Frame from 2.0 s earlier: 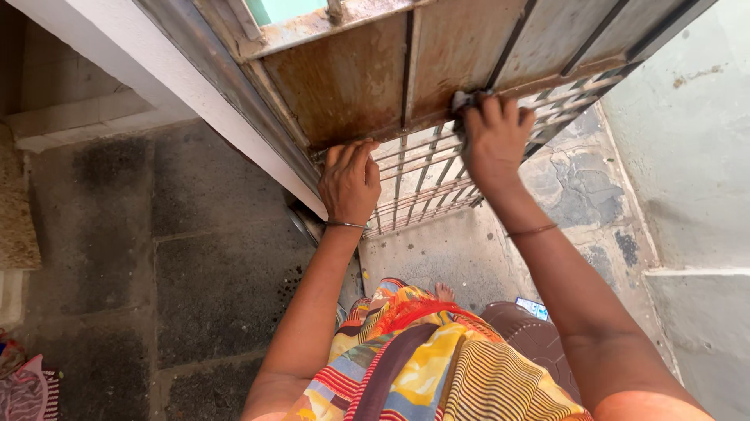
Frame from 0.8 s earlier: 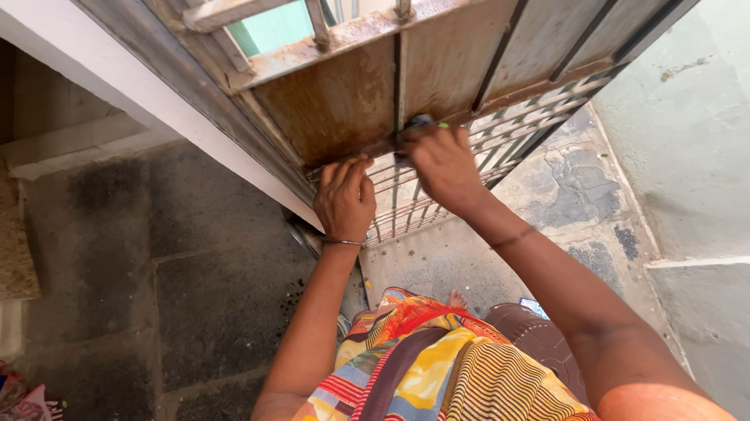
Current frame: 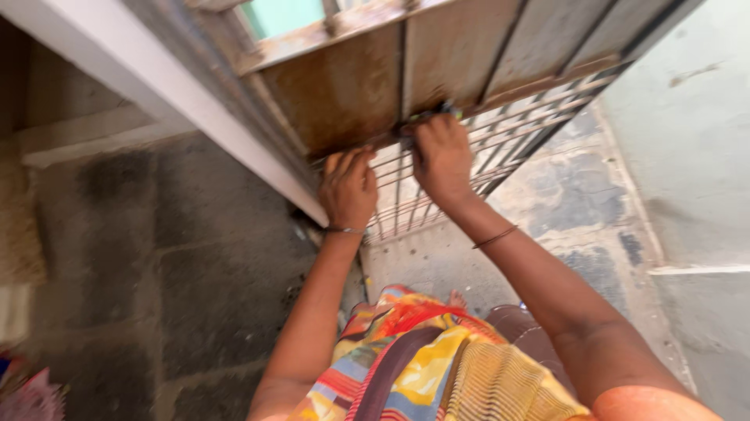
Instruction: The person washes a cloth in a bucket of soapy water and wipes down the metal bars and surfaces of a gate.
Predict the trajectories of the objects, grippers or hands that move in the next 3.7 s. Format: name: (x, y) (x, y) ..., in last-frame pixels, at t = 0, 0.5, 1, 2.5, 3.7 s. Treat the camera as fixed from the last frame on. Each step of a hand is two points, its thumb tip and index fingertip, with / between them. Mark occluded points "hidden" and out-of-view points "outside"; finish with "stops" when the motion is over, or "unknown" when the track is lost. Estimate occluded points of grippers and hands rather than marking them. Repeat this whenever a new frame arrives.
dark grey cloth with green trim: (424, 120) (504, 92) (500, 91) (544, 90) (487, 107)
right hand: (423, 141)/(416, 128) (500, 106)/(506, 92) (489, 105)/(499, 99) (537, 87)/(551, 79) (500, 82)/(510, 74)

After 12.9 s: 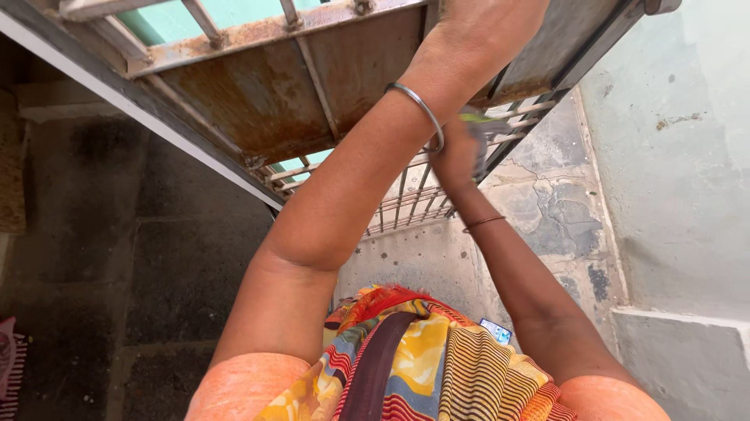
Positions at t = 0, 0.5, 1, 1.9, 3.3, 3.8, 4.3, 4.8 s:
dark grey cloth with green trim: (473, 134) (422, 161) (387, 164) (315, 192) (324, 153) (318, 155) (391, 136) (436, 144)
rusty metal gate with bars: hidden hidden (379, 101) (370, 100) (370, 100) (388, 99) (405, 100) (400, 115)
right hand: (447, 123)/(450, 109) (424, 126)/(428, 114) (368, 134)/(371, 124) (379, 159)/(370, 148) (308, 169)/(291, 154) (294, 171)/(269, 150) (384, 159)/(372, 138) (436, 147)/(428, 136)

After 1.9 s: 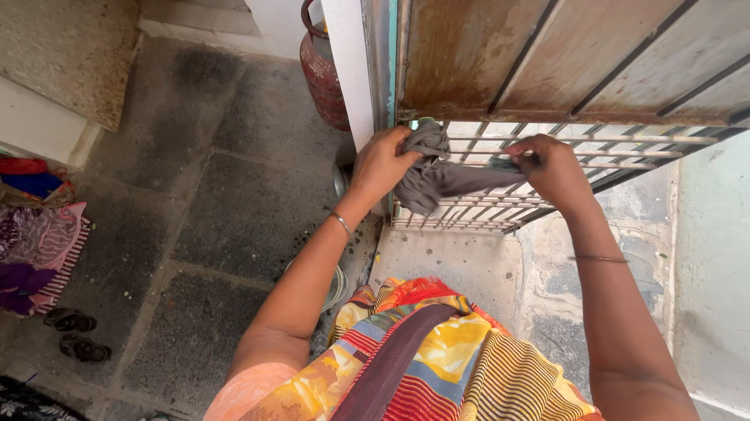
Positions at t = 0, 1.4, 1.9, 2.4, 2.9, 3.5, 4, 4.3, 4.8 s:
dark grey cloth with green trim: (439, 173) (451, 139) (453, 139) (529, 141) (568, 161) (647, 159) (678, 161) (697, 154) (740, 155)
rusty metal gate with bars: (545, 99) (545, 99) (557, 98) (561, 103) (549, 116) (584, 106) (596, 107) (586, 112) (622, 106)
left hand: (421, 156)/(411, 138) (379, 139)/(375, 137) (399, 141)/(395, 137) (428, 150)/(426, 146) (469, 149)/(466, 145) (544, 152)/(542, 148) (548, 139)/(544, 135) (577, 143)/(574, 139) (608, 148)/(604, 143)
right hand: (514, 160)/(510, 146) (430, 150)/(418, 131) (422, 148)/(410, 121) (512, 161)/(509, 138) (567, 166)/(563, 152) (606, 163)/(614, 147) (683, 162)/(705, 148) (675, 166)/(686, 153) (701, 164)/(715, 146)

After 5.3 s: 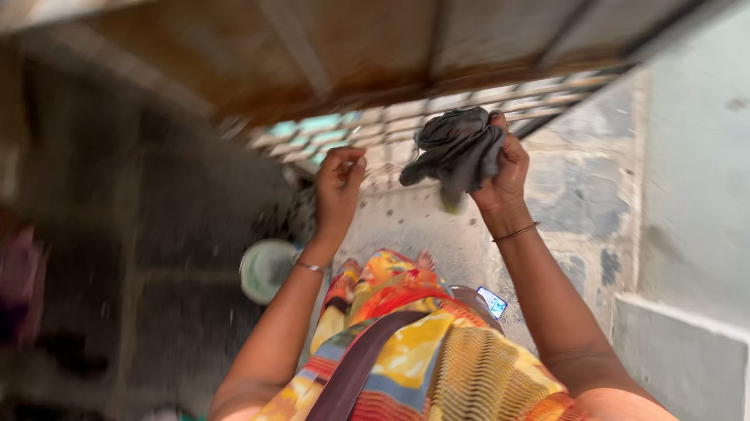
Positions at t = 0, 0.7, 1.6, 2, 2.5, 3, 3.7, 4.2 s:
dark grey cloth with green trim: (455, 150) (236, 220) (248, 225) (266, 192) (234, 226) (256, 193) (237, 195) (259, 209)
left hand: (364, 162)/(362, 156) (212, 247)/(208, 240) (254, 232)/(248, 231) (264, 232)/(258, 228) (256, 237)/(256, 233) (246, 233)/(246, 229) (242, 230)/(241, 224) (254, 198)/(267, 198)
right hand: (495, 129)/(497, 120) (264, 189)/(254, 191) (257, 226)/(254, 217) (269, 201)/(262, 197) (248, 220)/(239, 223) (251, 191)/(239, 191) (242, 193)/(230, 196) (263, 230)/(252, 234)

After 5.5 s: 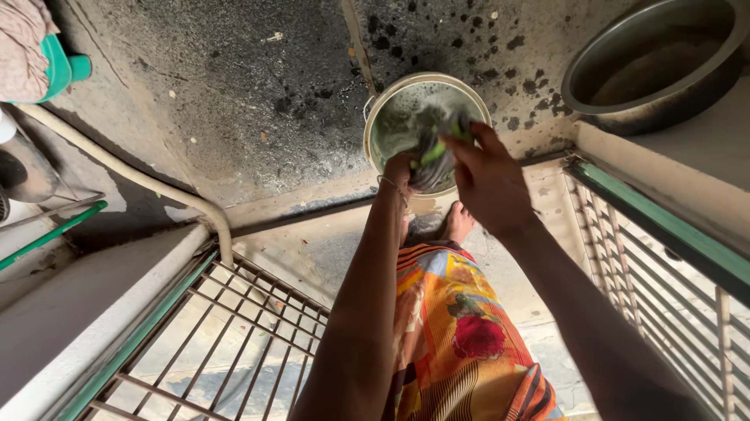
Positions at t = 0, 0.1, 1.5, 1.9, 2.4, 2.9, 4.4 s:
dark grey cloth with green trim: (436, 152) (432, 150) (412, 154) (415, 155) (412, 163) (408, 179) (436, 213)
left hand: (420, 148)/(425, 147) (416, 151)/(425, 150) (425, 185)/(420, 171) (423, 170)/(412, 155) (413, 184)/(396, 147) (397, 173)/(411, 176) (453, 227)/(448, 204)
right hand: (459, 171)/(448, 142) (449, 159)/(448, 129) (405, 121)/(411, 120) (417, 107)/(416, 134) (423, 119)/(422, 140) (452, 204)/(438, 191) (441, 155)/(436, 165)

